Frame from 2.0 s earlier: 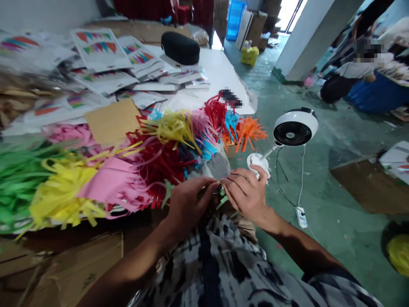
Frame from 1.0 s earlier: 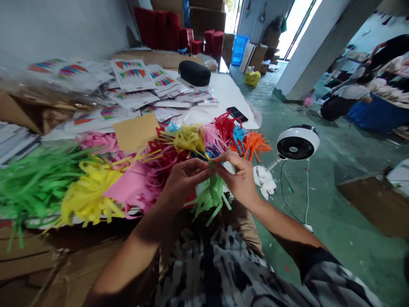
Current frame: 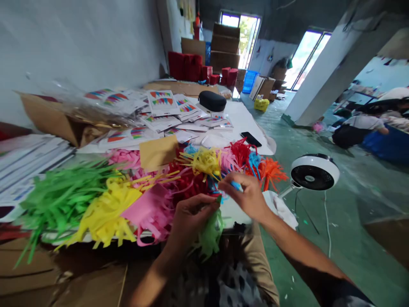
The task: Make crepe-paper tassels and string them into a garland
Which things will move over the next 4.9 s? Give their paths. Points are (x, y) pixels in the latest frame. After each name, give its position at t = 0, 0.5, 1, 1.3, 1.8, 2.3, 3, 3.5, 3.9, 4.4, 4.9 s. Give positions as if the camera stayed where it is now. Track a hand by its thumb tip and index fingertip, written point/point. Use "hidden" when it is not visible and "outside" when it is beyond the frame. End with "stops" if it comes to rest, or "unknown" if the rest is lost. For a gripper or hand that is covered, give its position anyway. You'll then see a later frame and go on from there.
light green crepe-paper tassel: (210, 229) (198, 237) (201, 230) (202, 218) (200, 224) (203, 226) (207, 219) (210, 219) (213, 225) (209, 148) (200, 161)
left hand: (222, 204)/(218, 205) (199, 207)/(198, 213) (203, 196)/(201, 200) (214, 204)/(212, 206) (216, 216)/(213, 218) (219, 219)/(218, 221) (222, 214)/(221, 209) (220, 218)/(222, 225) (209, 219)/(214, 229) (53, 203)/(35, 185) outside
right hand: (220, 179)/(221, 186) (212, 146)/(215, 143) (214, 150)/(214, 153) (216, 198)/(216, 198) (219, 211)/(219, 211) (222, 216)/(222, 216) (228, 207)/(230, 210) (224, 206)/(226, 211) (210, 216)/(208, 214) (221, 159)/(217, 147) (200, 188)/(191, 182)

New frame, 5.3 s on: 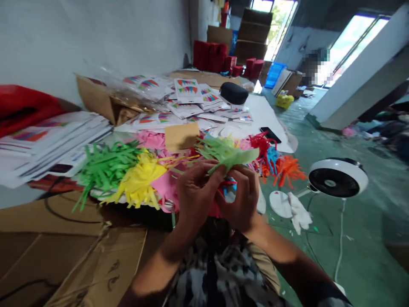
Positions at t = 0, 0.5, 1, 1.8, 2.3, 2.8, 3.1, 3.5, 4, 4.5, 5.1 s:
light green fringed crepe-paper sheet: (231, 157) (246, 182) (251, 200) (244, 201) (242, 203) (246, 208) (247, 210) (249, 210) (248, 208) stops
left hand: (222, 166)/(223, 171) (249, 194)/(248, 183) (244, 190)/(245, 188) (243, 184)/(242, 182) (241, 189)/(241, 187) (241, 206)/(241, 191) (236, 201)/(244, 200) (238, 207)/(244, 208) (234, 202)/(240, 201) (237, 203)/(241, 200) (239, 211)/(243, 209)
right hand: (215, 187)/(223, 174) (246, 194)/(245, 189) (272, 202)/(275, 201) (256, 210)/(259, 214) (250, 196)/(253, 197) (258, 203)/(257, 201) (265, 206)/(254, 202) (262, 210)/(254, 206) (268, 210)/(255, 201) (266, 212)/(253, 199) (262, 212)/(250, 205)

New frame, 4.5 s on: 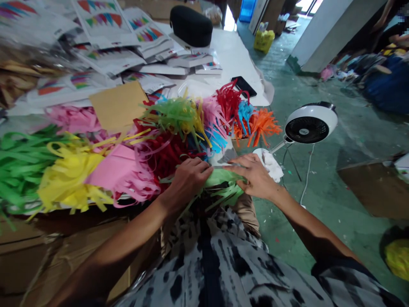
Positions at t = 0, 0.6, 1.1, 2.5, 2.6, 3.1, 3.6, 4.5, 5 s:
light green fringed crepe-paper sheet: (220, 177) (218, 177) (218, 177) (224, 182) (223, 183) (219, 186) (216, 186) (217, 181) (219, 180)
left hand: (208, 176)/(212, 171) (210, 184)/(214, 180) (208, 185)/(217, 180) (218, 173)/(218, 173) (220, 174)/(220, 173) (217, 185)/(217, 180) (220, 178)/(215, 179) (206, 168)/(199, 169) (212, 163)/(208, 164)
right hand: (238, 178)/(224, 168) (234, 179)/(221, 174) (236, 177)/(223, 176) (229, 178)/(228, 168) (230, 175)/(228, 171) (229, 179)/(229, 177) (229, 178)/(230, 176) (231, 179)/(235, 178) (235, 180)/(239, 179)

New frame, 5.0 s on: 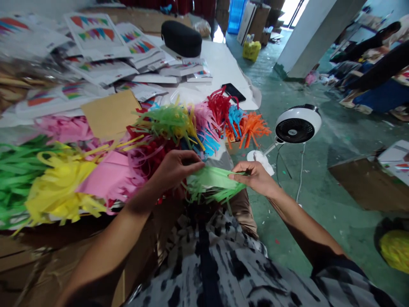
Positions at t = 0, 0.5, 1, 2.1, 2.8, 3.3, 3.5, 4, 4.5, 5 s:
light green fringed crepe-paper sheet: (213, 181) (217, 177) (226, 163) (219, 175) (220, 174) (220, 175) (219, 176) (218, 175) (219, 175) (223, 175)
left hand: (205, 165)/(202, 167) (212, 162)/(209, 164) (213, 169)/(208, 167) (215, 197)/(222, 184) (219, 195)/(224, 185) (213, 183)/(211, 183) (211, 179)/(207, 181) (209, 173)/(204, 176) (200, 181)/(209, 178) (213, 180)/(217, 179)
right hand: (228, 180)/(233, 179) (231, 177)/(235, 178) (240, 161)/(242, 162) (229, 196)/(223, 183) (229, 191)/(225, 182) (231, 183)/(231, 181) (230, 177)/(232, 179) (228, 173)/(233, 175) (240, 181)/(230, 177) (235, 180)/(229, 176)

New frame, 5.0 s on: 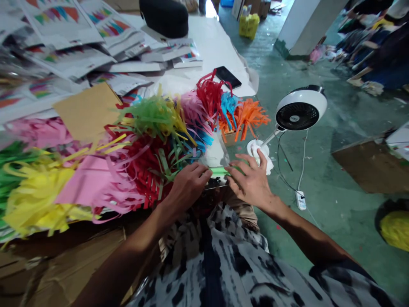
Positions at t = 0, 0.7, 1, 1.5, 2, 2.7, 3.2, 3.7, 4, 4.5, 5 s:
light green fringed crepe-paper sheet: (217, 172) (213, 170) (217, 173) (219, 171) (216, 170) (217, 170) (214, 187) (203, 199) (196, 212) (178, 187) (144, 210)
left hand: (207, 178)/(212, 177) (204, 167)/(200, 170) (210, 174)/(216, 171) (210, 173)/(214, 172) (209, 169)/(207, 170) (206, 174)/(213, 171) (208, 193)/(212, 192) (215, 186)/(210, 187) (212, 188)/(209, 191) (186, 157)/(184, 162) (147, 194)/(146, 196)
right hand: (230, 177)/(224, 173) (224, 168)/(227, 168) (226, 172)/(220, 172) (231, 174)/(228, 176) (223, 169)/(225, 169) (228, 170)/(226, 171) (220, 186)/(220, 188) (225, 178)/(221, 181) (216, 172)/(214, 175) (181, 148)/(190, 153) (156, 74)/(159, 79)

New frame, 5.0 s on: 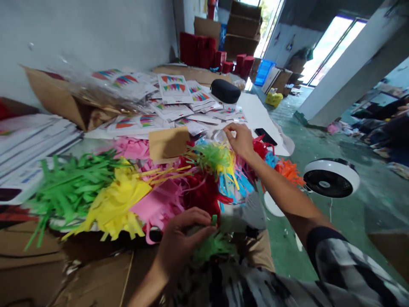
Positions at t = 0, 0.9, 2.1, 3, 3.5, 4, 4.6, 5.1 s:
light green fringed crepe-paper sheet: (212, 245) (198, 248) (221, 258) (232, 263) (236, 252) (229, 252) (244, 252) (255, 260)
left hand: (216, 228)/(212, 230) (201, 221)/(200, 222) (239, 247)/(240, 250) (250, 250)/(253, 254) (254, 246)/(250, 247) (253, 247)/(254, 256) (252, 253)/(251, 266) (230, 259)/(239, 234)
right hand: (229, 132)/(227, 133) (233, 133)/(232, 133) (243, 246)/(244, 244) (257, 251)/(255, 251) (257, 243)/(254, 239) (257, 241)/(259, 247) (265, 242)/(264, 246) (294, 258)/(292, 260)

